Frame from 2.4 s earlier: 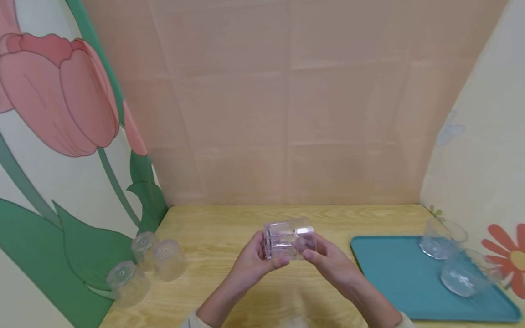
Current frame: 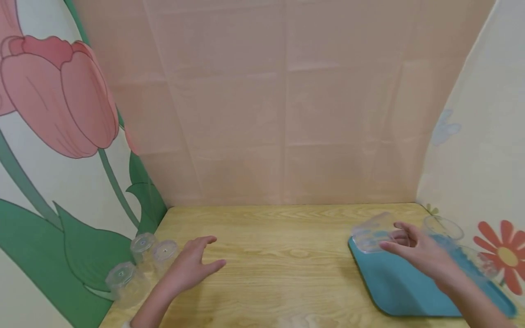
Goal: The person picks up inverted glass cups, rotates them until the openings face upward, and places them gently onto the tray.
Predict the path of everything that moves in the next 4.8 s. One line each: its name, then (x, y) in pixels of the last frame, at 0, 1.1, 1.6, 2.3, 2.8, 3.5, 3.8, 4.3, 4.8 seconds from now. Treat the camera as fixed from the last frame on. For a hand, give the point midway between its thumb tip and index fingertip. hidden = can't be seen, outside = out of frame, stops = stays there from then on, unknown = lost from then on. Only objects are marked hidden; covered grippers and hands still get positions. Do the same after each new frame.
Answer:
clear glass cup: (375, 233) (398, 241) (401, 243) (400, 244) (398, 242) stops
left hand: (231, 251) (204, 253) (190, 251) (182, 250) (179, 250) (175, 252) (176, 255) stops
right hand: (400, 232) (417, 237) (421, 237) (417, 238) (414, 238) stops

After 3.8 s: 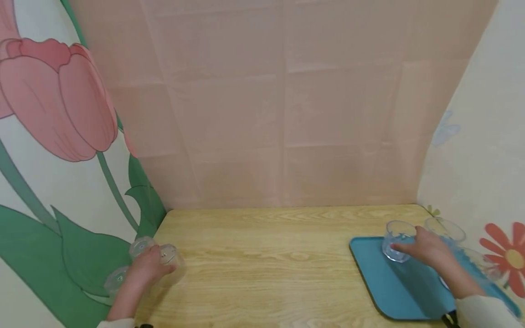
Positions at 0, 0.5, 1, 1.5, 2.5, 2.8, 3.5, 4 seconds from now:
clear glass cup: (171, 262) (171, 263) (172, 263) (180, 263) (197, 243) (204, 243) (223, 241) (241, 240)
left hand: (176, 258) (176, 259) (176, 261) (184, 257) (203, 241) (211, 241) (227, 238) (243, 238)
right hand: (416, 237) (415, 238) (415, 237) (420, 226) (389, 221) (374, 226) (360, 225) (346, 229)

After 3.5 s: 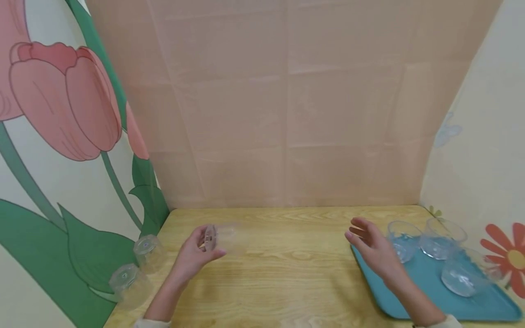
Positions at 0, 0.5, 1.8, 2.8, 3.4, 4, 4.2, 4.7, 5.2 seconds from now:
clear glass cup: (223, 240) (241, 238) (273, 238) (286, 238) (292, 239) (298, 240) (304, 241) (318, 242) (335, 246)
left hand: (228, 237) (243, 237) (273, 238) (286, 238) (291, 242) (286, 241) (282, 243) (270, 244) (257, 247)
right hand: (359, 225) (346, 229) (319, 237) (307, 240) (306, 241) (318, 241) (324, 241) (341, 242) (357, 244)

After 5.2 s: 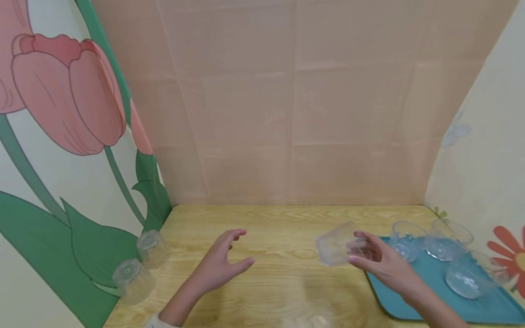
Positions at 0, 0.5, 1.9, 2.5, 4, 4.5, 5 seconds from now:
clear glass cup: (339, 245) (353, 251) (397, 268) (413, 274) hidden hidden (431, 276)
left hand: (260, 245) (246, 248) (201, 253) (183, 252) (149, 258) (145, 265) (142, 278)
right hand: (361, 244) (376, 249) (418, 262) (435, 274) unknown

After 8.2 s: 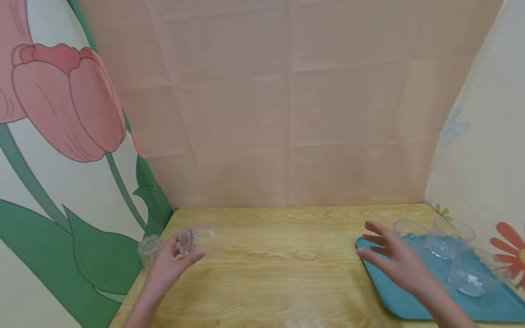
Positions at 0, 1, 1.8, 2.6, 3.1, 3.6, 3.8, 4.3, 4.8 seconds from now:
clear glass cup: (199, 242) (231, 241) (251, 242) (271, 242) (280, 242) (287, 244) (289, 244) (291, 244) (295, 244)
left hand: (202, 242) (233, 243) (252, 244) (272, 244) (280, 245) (286, 247) (288, 247) (292, 248) (296, 249)
right hand: (371, 236) (345, 239) (329, 240) (317, 242) (312, 243) stops

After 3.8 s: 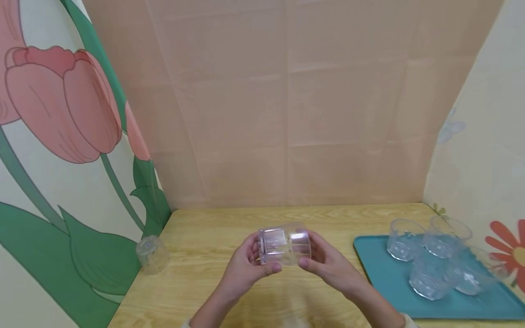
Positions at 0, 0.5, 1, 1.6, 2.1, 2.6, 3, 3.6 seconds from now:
clear glass cup: (285, 244) (287, 245) (290, 244) (302, 244) (319, 243) (336, 242) (345, 242) (362, 240)
left hand: (284, 248) (288, 248) (292, 250) (288, 249) (276, 252) (259, 250) (249, 249) (231, 246)
right hand: (305, 244) (304, 247) (307, 245) (321, 244) (342, 241) (356, 241) (366, 240) (380, 239)

